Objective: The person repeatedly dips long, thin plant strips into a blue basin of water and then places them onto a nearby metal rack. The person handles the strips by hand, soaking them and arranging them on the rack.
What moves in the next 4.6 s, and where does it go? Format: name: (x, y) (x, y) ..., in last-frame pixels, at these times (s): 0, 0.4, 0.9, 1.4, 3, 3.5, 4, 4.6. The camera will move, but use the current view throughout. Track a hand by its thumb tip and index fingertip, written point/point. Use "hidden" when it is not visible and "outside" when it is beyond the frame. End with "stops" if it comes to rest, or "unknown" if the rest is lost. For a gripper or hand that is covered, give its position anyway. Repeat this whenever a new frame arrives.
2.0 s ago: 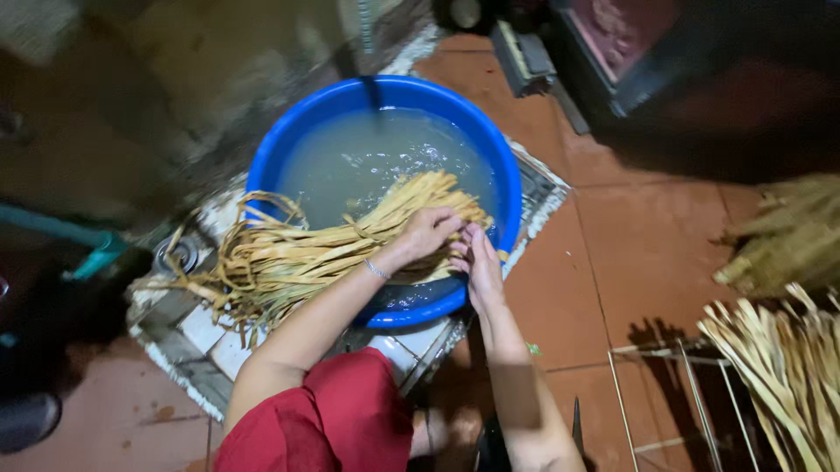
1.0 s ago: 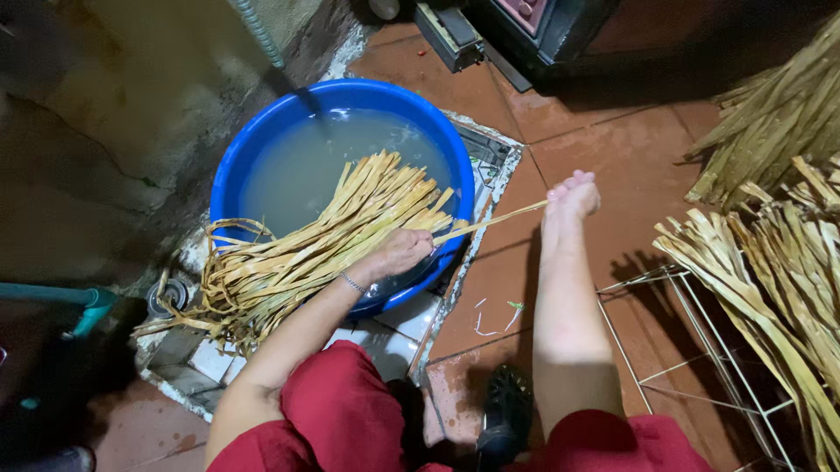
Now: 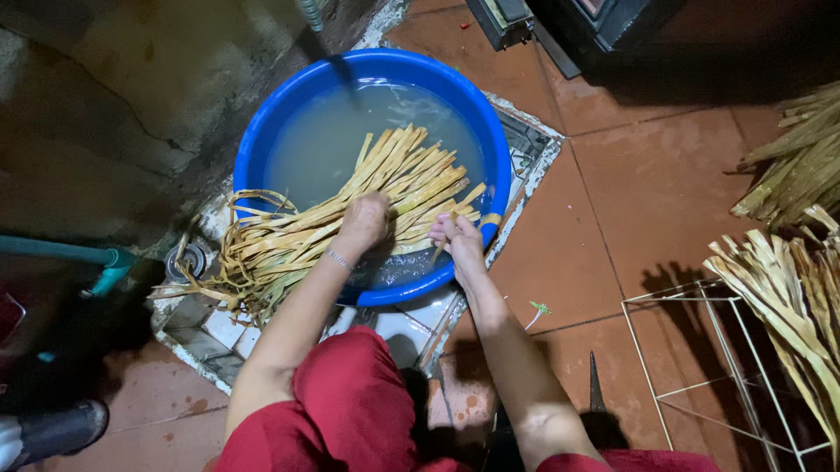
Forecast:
small bunch of tan plant strips: (440, 246) (450, 253) (481, 229) (529, 185) (589, 205) (613, 211) (601, 220) (545, 279)
left hand: (386, 222)/(383, 218) (390, 196)/(388, 198) (457, 220)/(455, 219) (518, 196)/(509, 196) (421, 239)/(417, 254) (378, 243)/(378, 255) (364, 287)/(363, 287) (409, 235)/(407, 234)
right hand: (448, 217)/(440, 217) (458, 210)/(451, 210) (499, 186)/(489, 184) (552, 169)/(528, 173) (834, 165)/(814, 161) unknown

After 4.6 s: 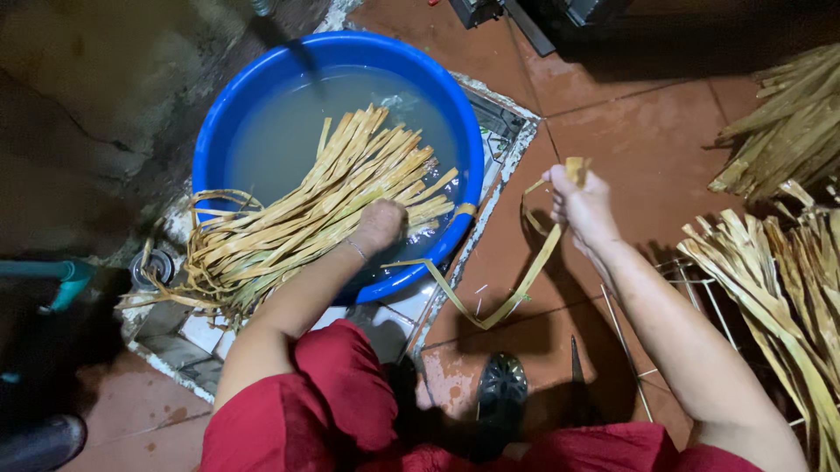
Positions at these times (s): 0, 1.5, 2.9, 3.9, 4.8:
small bunch of tan plant strips: (538, 262) (526, 177) (606, 175) (621, 224) (502, 269)
left hand: (398, 219)/(396, 218) (528, 120)/(525, 148) (520, 224)/(514, 237) (426, 265)/(418, 281) (464, 194)/(473, 201)
right hand: (555, 169)/(550, 178) (551, 73)/(529, 80) (786, 102)/(777, 95) outside (475, 185)/(472, 203)

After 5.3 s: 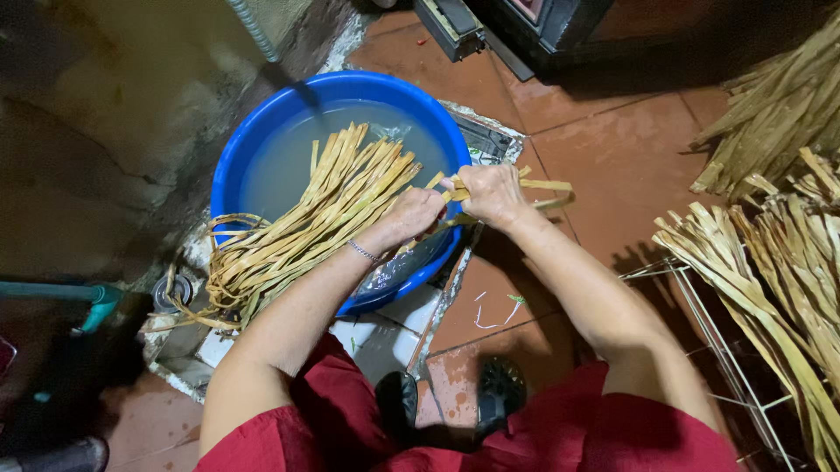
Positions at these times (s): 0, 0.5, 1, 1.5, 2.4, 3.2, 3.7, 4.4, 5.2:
small bunch of tan plant strips: (459, 199) (464, 196) (471, 198) (480, 205) (493, 272) (482, 216) (522, 177) (546, 180) (565, 197)
left hand: (440, 199)/(441, 220) (437, 207)/(436, 224) (423, 219)/(420, 237) (386, 245)/(388, 256) (394, 245)/(389, 236) (484, 167)/(485, 174) (486, 176)/(489, 198) (463, 213)/(462, 232) (386, 250)/(385, 261)
right hand: (448, 186)/(466, 188) (466, 175)/(488, 177) (504, 165)/(516, 168) (532, 166)/(551, 171) (457, 219)/(459, 222) (488, 149)/(471, 154) (564, 93)/(550, 108) (651, 92)/(646, 101) (768, 135)/(756, 139)

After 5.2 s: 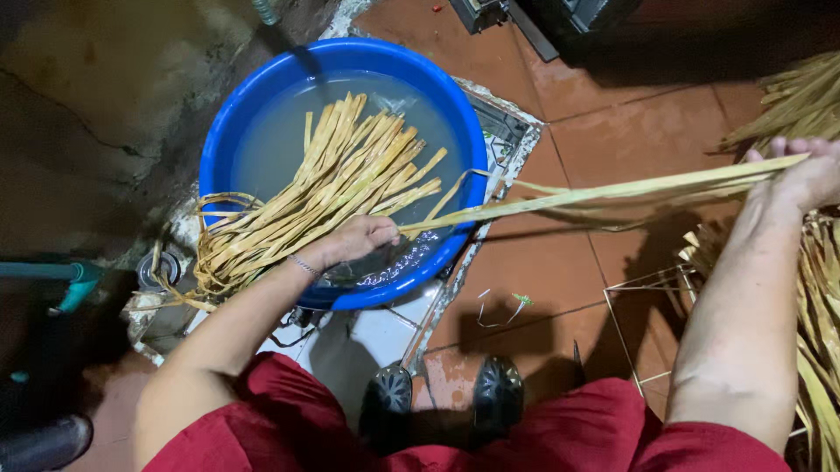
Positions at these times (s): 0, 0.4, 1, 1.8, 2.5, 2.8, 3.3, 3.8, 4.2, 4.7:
small bunch of tan plant strips: (591, 197) (527, 204) (542, 225) (509, 201) (567, 156) (597, 160) (614, 185) (534, 193) (488, 217) (496, 208)
left hand: (393, 236)/(391, 247) (363, 282)/(369, 281) (385, 198)/(379, 199) (493, 150)/(495, 156) (489, 181)/(490, 195) (466, 203)/(468, 214) (400, 242)/(401, 242) (386, 208)/(381, 205) (406, 184)/(404, 186) (489, 160)/(494, 172)
right hand: (826, 148)/(813, 151) (586, 119)/(570, 121) (586, 120)/(581, 127) (507, 129)/(503, 132) (652, 68)/(645, 75) (745, 88)/(743, 92) outside (621, 108)/(600, 111) (485, 154)/(486, 155) (499, 146)/(482, 147)

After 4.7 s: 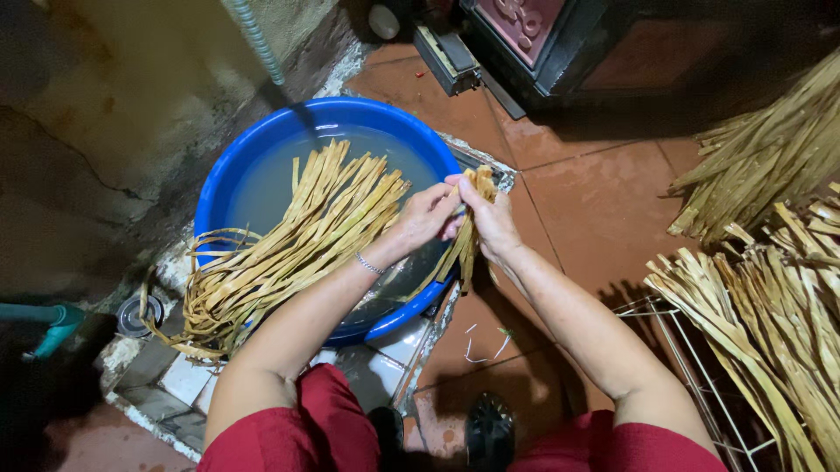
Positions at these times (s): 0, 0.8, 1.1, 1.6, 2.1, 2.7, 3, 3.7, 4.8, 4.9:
small bunch of tan plant strips: (467, 236) (509, 202) (519, 199) (568, 223) (569, 226) (473, 235) (473, 247) (475, 236) (538, 205) (540, 207)
left hand: (458, 193)/(463, 205) (460, 218)/(461, 229) (457, 227)/(456, 236) (434, 270)/(434, 272) (385, 301)/(383, 299) (354, 245)/(350, 239) (371, 221)/(363, 214) (415, 208)/(411, 196) (452, 229)/(458, 241) (448, 235)/(447, 249)
right hand: (466, 181)/(451, 183) (552, 129)/(550, 133) (585, 125)/(582, 128) (696, 170)/(691, 167) (755, 175)/(739, 178) (483, 177)/(477, 184) (461, 187)/(462, 192) (456, 180)/(453, 183) (589, 127)/(587, 130) (603, 129)/(603, 131)

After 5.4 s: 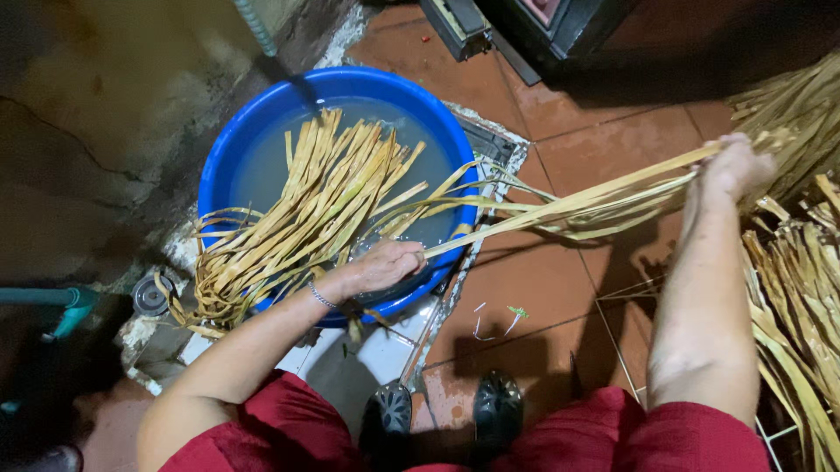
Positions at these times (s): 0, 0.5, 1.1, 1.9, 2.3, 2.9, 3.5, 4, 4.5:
small bunch of tan plant strips: (591, 203) (606, 216) (550, 201) (505, 227) (496, 233) (491, 215) (512, 198) (543, 181) (596, 189)
left hand: (418, 258)/(415, 270) (399, 281)/(395, 288) (358, 288)/(356, 290) (341, 198)/(331, 190) (395, 190)/(397, 186) (460, 198)/(468, 197) (495, 186)/(495, 212) (476, 210)/(477, 224) (434, 238)/(430, 252)
right hand: (729, 143)/(739, 138) (790, 160)/(809, 158) (631, 102)/(640, 97) (523, 150)/(517, 158) (489, 166)/(491, 171) (491, 154)/(497, 151) (536, 126)/(532, 134) (614, 96)/(618, 100) (737, 129)/(733, 124)

